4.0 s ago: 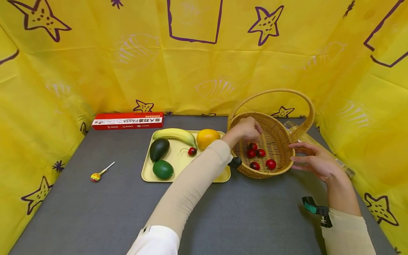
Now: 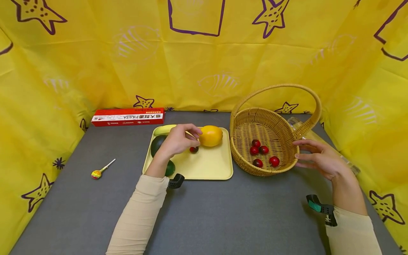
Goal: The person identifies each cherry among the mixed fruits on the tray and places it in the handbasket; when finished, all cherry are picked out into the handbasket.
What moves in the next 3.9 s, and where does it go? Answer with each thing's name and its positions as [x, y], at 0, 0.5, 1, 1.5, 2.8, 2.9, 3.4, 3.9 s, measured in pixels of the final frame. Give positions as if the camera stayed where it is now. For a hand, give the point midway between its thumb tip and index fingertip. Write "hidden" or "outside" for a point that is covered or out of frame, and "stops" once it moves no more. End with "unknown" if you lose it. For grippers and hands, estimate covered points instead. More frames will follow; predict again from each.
red cherry with green stem: [194, 149] [194, 149] [194, 148] [194, 148] [196, 151] [197, 151] [201, 152] [207, 153]
left hand: [198, 140] [195, 142] [194, 146] [193, 148] [195, 153] [195, 153] [200, 154] [207, 156]

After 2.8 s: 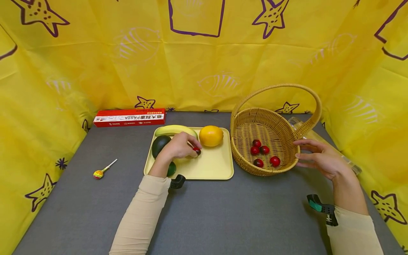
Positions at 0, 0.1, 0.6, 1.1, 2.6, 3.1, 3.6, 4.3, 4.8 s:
red cherry with green stem: [197, 151] [198, 151] [202, 152] [208, 153] [247, 148] [261, 142] [270, 136] [274, 133] [275, 133]
left hand: [196, 153] [196, 153] [201, 154] [207, 156] [248, 150] [261, 144] [271, 137] [275, 133] [274, 134]

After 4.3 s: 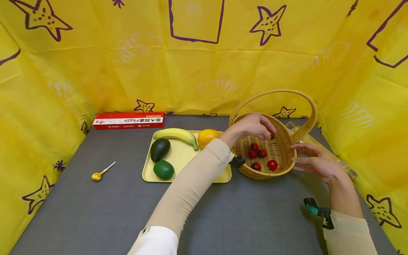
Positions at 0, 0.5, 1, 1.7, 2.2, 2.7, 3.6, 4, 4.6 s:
red cherry with green stem: [271, 136] [271, 136] [268, 140] [264, 143] [262, 146] stops
left hand: [271, 136] [271, 137] [267, 140] [263, 143] [262, 145] [262, 143] [271, 144] [267, 150] [246, 159]

